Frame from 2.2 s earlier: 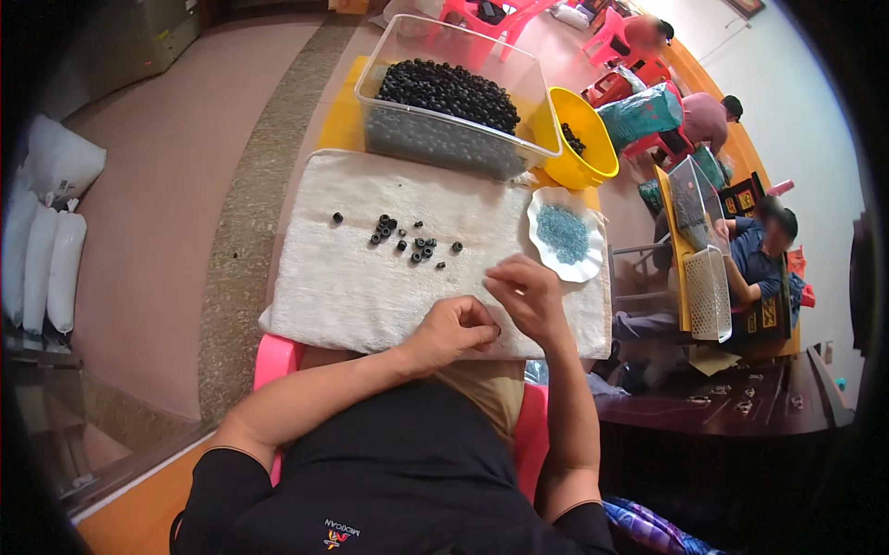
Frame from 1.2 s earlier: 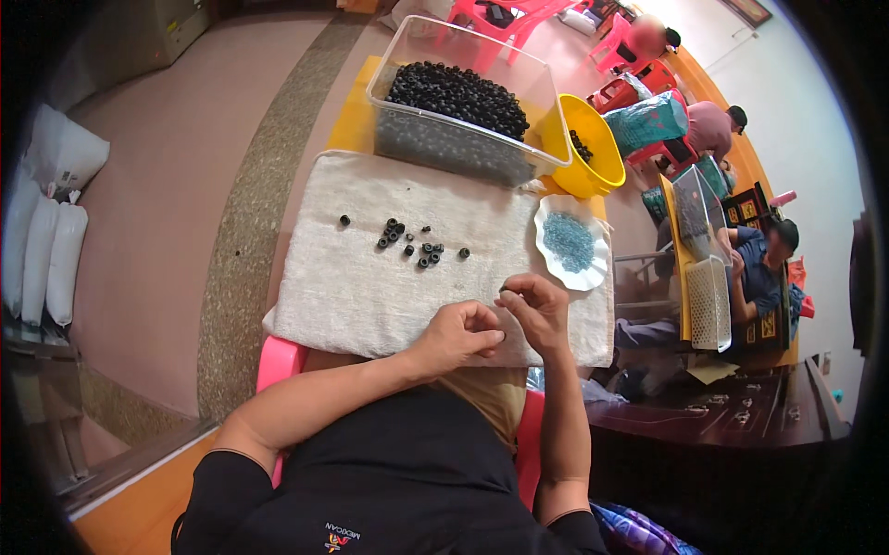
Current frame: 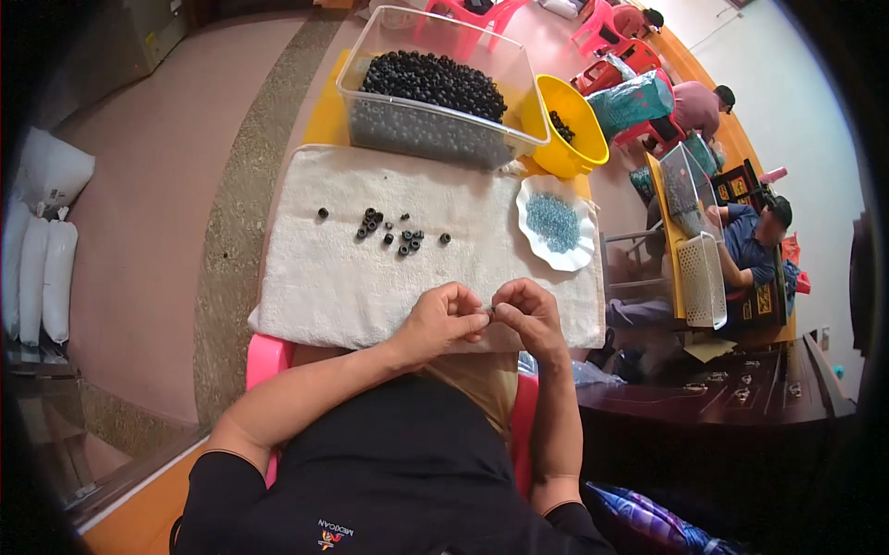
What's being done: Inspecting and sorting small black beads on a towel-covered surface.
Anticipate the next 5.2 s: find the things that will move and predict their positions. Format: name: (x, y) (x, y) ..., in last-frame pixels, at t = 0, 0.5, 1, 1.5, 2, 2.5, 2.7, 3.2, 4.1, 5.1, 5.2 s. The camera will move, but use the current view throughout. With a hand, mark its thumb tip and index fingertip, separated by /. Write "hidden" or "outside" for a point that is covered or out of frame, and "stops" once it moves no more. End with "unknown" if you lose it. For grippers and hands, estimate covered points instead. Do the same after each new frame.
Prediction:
small black bead insert: (492, 309) (493, 321) (492, 328) (490, 336) hidden hidden hidden (491, 319) (491, 329) hidden hidden
left hand: (484, 317)/(482, 310) (484, 320)/(480, 314) (487, 329)/(482, 321) (487, 341)/(484, 328) (487, 340)/(482, 326) (485, 329)/(478, 318) (484, 326)/(477, 316) (485, 324)/(476, 315) (485, 330)/(478, 319) (483, 317)/(478, 315) (484, 319)/(479, 317)
right hand: (497, 307)/(500, 300) (499, 321)/(500, 310) (498, 326)/(500, 314) (497, 336)/(496, 324) (494, 333)/(491, 337) (492, 322)/(490, 317) (494, 322)/(497, 313) (490, 334)/(502, 311) (486, 339)/(491, 323) (565, 240)/(572, 228) (593, 193)/(599, 178)

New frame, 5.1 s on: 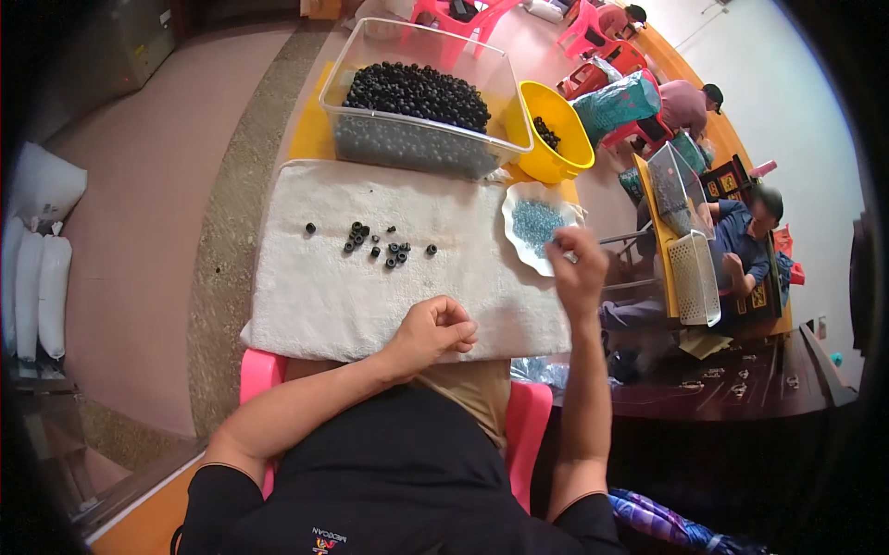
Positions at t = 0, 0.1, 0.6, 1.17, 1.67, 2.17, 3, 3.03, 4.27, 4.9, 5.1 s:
black hollow bead: (431, 250) (431, 250) (431, 250) (481, 297) hidden hidden hidden hidden hidden hidden hidden
right hand: (553, 245)/(559, 233) (579, 197)/(585, 182) (440, 259)/(436, 239) (479, 304)/(488, 292) (474, 342)/(484, 331) (472, 345)/(473, 324) (471, 341)/(479, 323) (472, 339)/(479, 323) (480, 291)/(473, 285) (486, 336)/(485, 335) (485, 338)/(485, 335)

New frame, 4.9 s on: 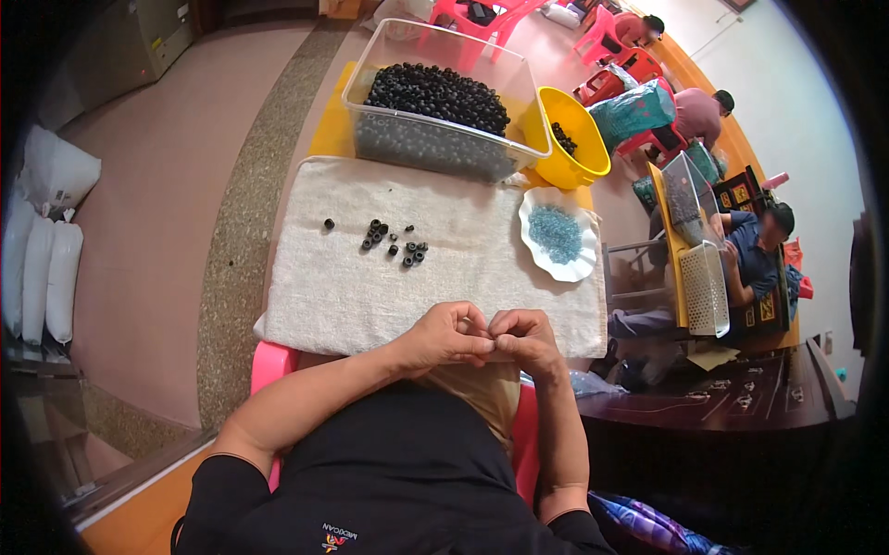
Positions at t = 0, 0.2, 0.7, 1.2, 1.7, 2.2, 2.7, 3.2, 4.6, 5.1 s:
small black bead insert: (410, 228) (410, 228) (410, 228) (410, 228) (410, 229) (454, 269) (498, 308) (492, 323) (490, 321) hidden
left hand: (489, 344)/(486, 331) (488, 344)/(485, 331) (489, 346)/(485, 333) (486, 327)/(480, 321) (491, 335)/(480, 331) (491, 330)/(479, 329) (485, 324)/(477, 319) (487, 330)/(478, 322) stops
right hand: (498, 339)/(496, 337) (497, 341)/(496, 338) (497, 345)/(498, 338) (498, 320)/(497, 321) (420, 233)/(412, 227) (459, 247)/(452, 241) (503, 312)/(497, 307) (495, 326)/(490, 323) (492, 338)/(500, 313) (487, 342)/(491, 320)

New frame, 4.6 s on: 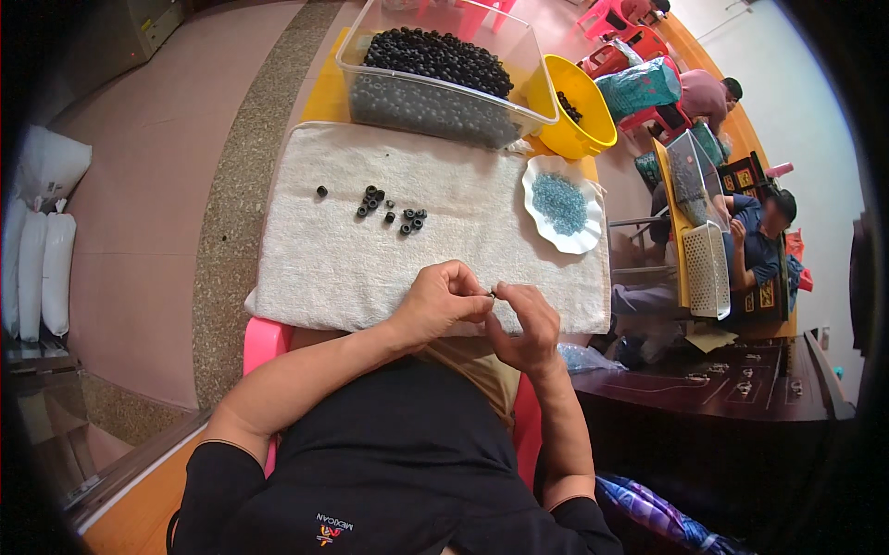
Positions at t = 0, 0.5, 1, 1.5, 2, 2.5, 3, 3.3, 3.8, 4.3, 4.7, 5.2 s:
black hollow bead: (493, 297) (489, 303) (490, 298) (497, 296) (600, 140) hidden hidden hidden hidden hidden hidden hidden
black hollow bead: hidden hidden hidden hidden hidden (419, 227) (419, 227) (419, 227) (419, 227) (419, 227) (457, 228) hidden
left hand: (489, 301)/(479, 294) (486, 306)/(478, 295) (488, 299)/(479, 295) (487, 294)/(481, 293) (484, 294)/(478, 294) (487, 292)/(480, 294) (491, 297)/(485, 299) (494, 298)/(487, 300) (492, 295)/(484, 299) (492, 297)/(487, 304) (489, 290)/(486, 292) (481, 285)/(478, 275)
right hand: (495, 311)/(504, 285) (489, 315)/(494, 292) (485, 307)/(497, 283) (491, 303)/(502, 282) (589, 148)/(597, 134) (552, 167)/(554, 155) (442, 233)/(434, 207) (434, 233)/(428, 218) (462, 231)/(454, 220) (431, 238)/(423, 218) (462, 242)/(457, 222) (489, 299)/(480, 273)

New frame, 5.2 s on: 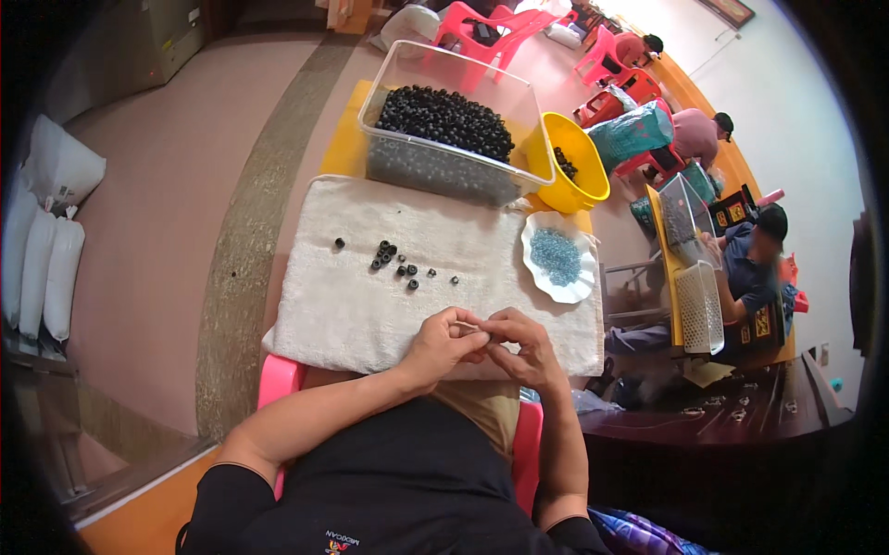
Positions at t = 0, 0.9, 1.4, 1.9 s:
right hand: (490, 346)/(482, 323) (485, 343)/(490, 330) (541, 297)/(550, 279) (538, 294)/(544, 278)

